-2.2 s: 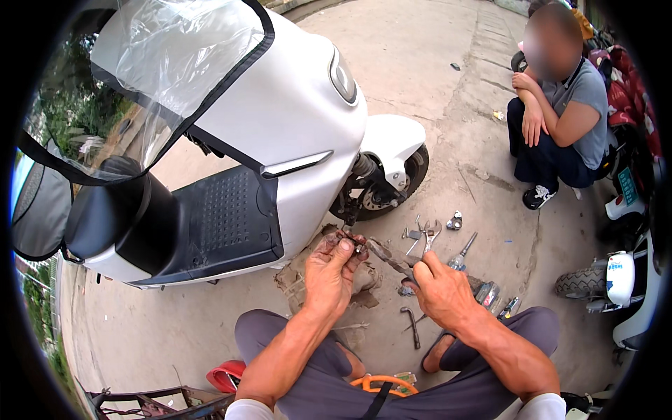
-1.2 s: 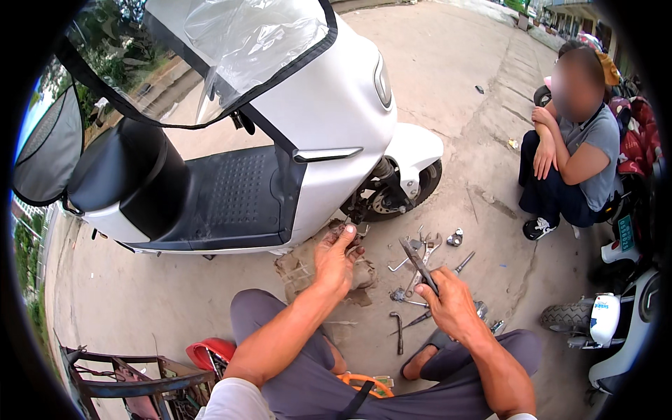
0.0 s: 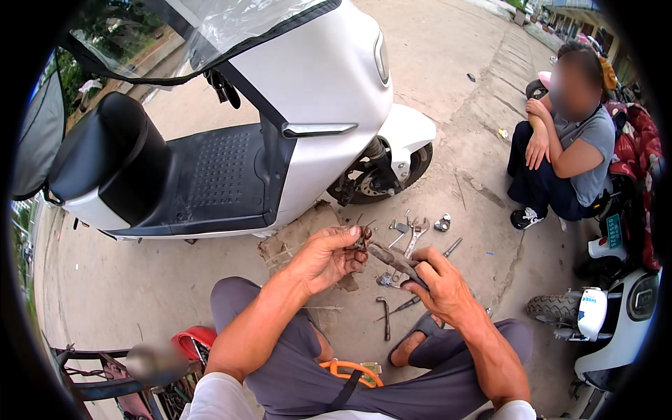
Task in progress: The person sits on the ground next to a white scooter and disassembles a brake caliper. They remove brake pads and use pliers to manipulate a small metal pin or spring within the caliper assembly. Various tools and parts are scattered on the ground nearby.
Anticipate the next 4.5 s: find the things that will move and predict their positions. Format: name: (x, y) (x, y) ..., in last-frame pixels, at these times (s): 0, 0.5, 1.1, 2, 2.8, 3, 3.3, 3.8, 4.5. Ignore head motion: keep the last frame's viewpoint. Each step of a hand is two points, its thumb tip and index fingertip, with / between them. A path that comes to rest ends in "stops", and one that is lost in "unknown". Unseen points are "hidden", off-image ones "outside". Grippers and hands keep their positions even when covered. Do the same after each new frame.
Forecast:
rusty metal pliers: (396, 262) (395, 266) (392, 266) (391, 266) (391, 262) (403, 259) (409, 250) (409, 248) (401, 251)
small wire spring clip: (362, 235) (360, 238) (359, 238) (358, 239) (358, 238) (360, 234) (349, 217) (344, 213) (351, 226)
left hand: (357, 228)/(365, 235) (355, 227)/(368, 241) (356, 229)/(363, 245) (357, 228)/(360, 244) (356, 225)/(363, 240) (356, 223)/(365, 235) (353, 218)/(359, 222) (352, 214)/(356, 220) (342, 219)/(357, 223)
right hand: (407, 289)/(419, 274) (408, 290)/(422, 277) (406, 291)/(419, 276) (411, 284)/(421, 277) (410, 281)/(419, 272) (409, 285)/(417, 268) (410, 278)/(419, 266) (411, 273)/(417, 265) (404, 279)/(416, 267)

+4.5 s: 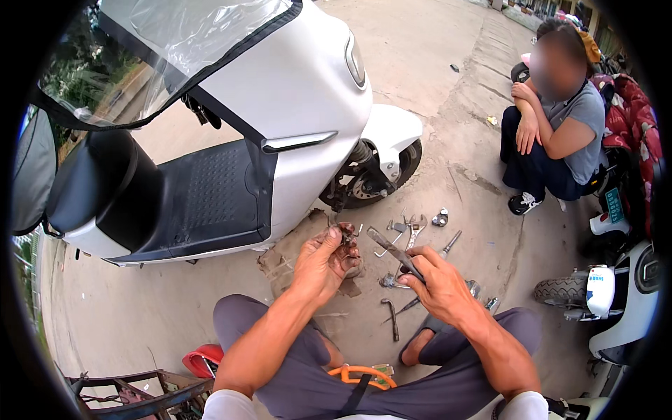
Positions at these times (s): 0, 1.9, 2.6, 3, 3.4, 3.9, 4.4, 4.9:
small wire spring clip: (343, 233) (344, 235) (352, 249) (351, 252) (353, 254) (356, 253) (352, 248) (351, 247)
left hand: (333, 227)/(349, 229) (336, 230)/(347, 231) (350, 251)/(357, 248) (354, 257)/(357, 254) (356, 258)/(357, 250) (360, 259)/(361, 248) (353, 254)/(358, 248) (355, 254)/(359, 249)
right hand: (402, 280)/(413, 267) (401, 289)/(419, 277) (411, 278)/(420, 263) (414, 274)/(419, 262) (420, 266)/(415, 252) (426, 261)/(416, 235) (426, 265)/(415, 239) (419, 268)/(420, 251)

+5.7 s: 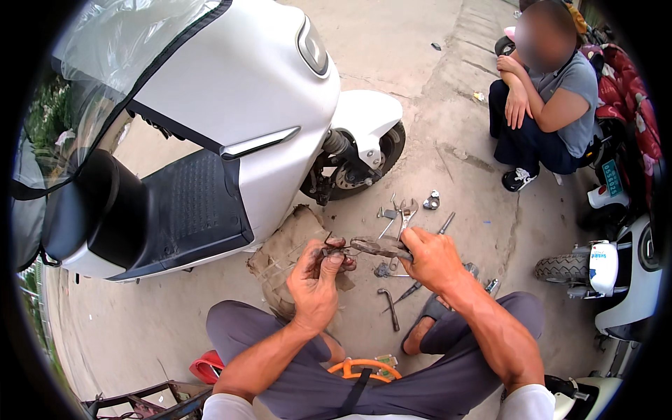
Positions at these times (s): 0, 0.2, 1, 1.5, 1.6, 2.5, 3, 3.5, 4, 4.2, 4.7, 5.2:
small wire spring clip: (335, 249) (331, 239) (330, 239) (335, 240) (337, 238) (333, 236) (343, 241) stops
left hand: (338, 252)/(341, 243) (329, 242)/(333, 235) (320, 229)/(336, 240) (324, 228)/(341, 241) (326, 227)/(343, 238) (320, 226)/(343, 236) (330, 229)/(347, 240) stops
right hand: (400, 258)/(408, 242) (403, 256)/(402, 238) (395, 262)/(402, 267) (398, 267)/(402, 254) (398, 265)/(403, 254) (396, 265)/(393, 250) (403, 267)/(393, 247) (407, 260)/(399, 249) (404, 259)/(399, 248) (404, 258)/(400, 247) (404, 258)/(402, 248) (406, 253)/(398, 235)

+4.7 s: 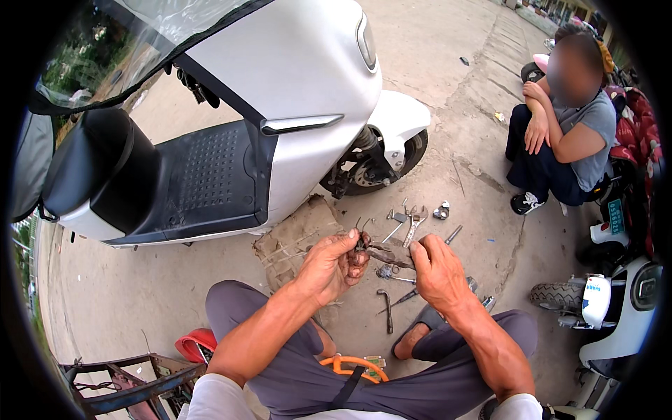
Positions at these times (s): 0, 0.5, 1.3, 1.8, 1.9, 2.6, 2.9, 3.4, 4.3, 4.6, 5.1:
rusty metal pliers: (395, 257) (396, 251) (413, 228) (422, 224) (420, 223) (426, 222) (428, 222) (429, 222) (426, 223) (411, 242) (401, 250)
small wire spring clip: (361, 239) (362, 236) (373, 243) (379, 247) (377, 249) (379, 249) (380, 252) (379, 253) (377, 245) (364, 236) (362, 238)
left hand: (354, 228)/(365, 244) (351, 224)/(366, 239) (365, 237)/(375, 240) (371, 241)/(376, 239) (369, 239)/(372, 236) (367, 239)/(372, 238) (369, 242)/(373, 240) (369, 242)/(373, 243) (376, 249)/(378, 249) (358, 231)/(366, 240) (354, 227)/(356, 243)
right hand: (415, 261)/(416, 251) (418, 256)/(413, 238) (387, 255)/(394, 238) (396, 252)/(401, 234) (395, 254)/(402, 235) unknown

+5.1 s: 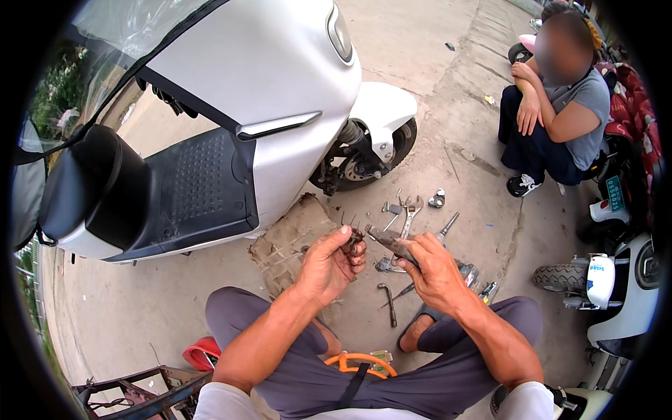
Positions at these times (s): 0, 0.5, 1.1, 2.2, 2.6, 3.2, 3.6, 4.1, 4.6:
right hand: (401, 264)/(398, 243) (404, 265)/(403, 246) (410, 262)/(405, 248) (419, 261)/(408, 243) (420, 261)/(409, 242) (416, 257)/(411, 244) stops

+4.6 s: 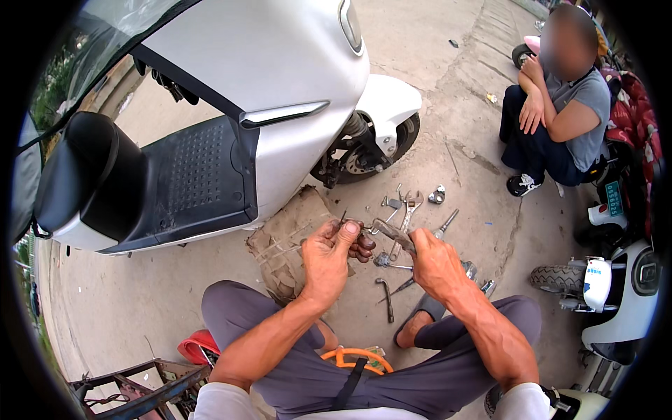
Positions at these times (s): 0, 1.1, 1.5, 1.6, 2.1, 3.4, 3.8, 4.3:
rusty metal pliers: (400, 237) (384, 300) (377, 313) (382, 318) (384, 319) (374, 308) stops
small wire spring clip: (356, 227) (396, 229) (393, 228) (392, 228) (389, 227) (389, 227) hidden hidden
dark brake pad: (381, 259) (381, 259) (381, 259) (381, 259) (381, 259) (396, 248) (425, 225) (388, 242)
left hand: (355, 223)/(359, 228) (407, 230)/(401, 235) (403, 223)/(393, 214) (395, 236)/(389, 226) (372, 263)/(375, 259) (392, 252)/(392, 245) (409, 230)/(416, 221) (380, 268)/(379, 265)
right hand: (418, 252)/(417, 244) (402, 307)/(404, 301) (401, 319)/(405, 313) (405, 324)/(408, 318) (407, 327)/(409, 320) (386, 335)/(391, 329) (396, 300)/(397, 291) (391, 315)/(387, 309)

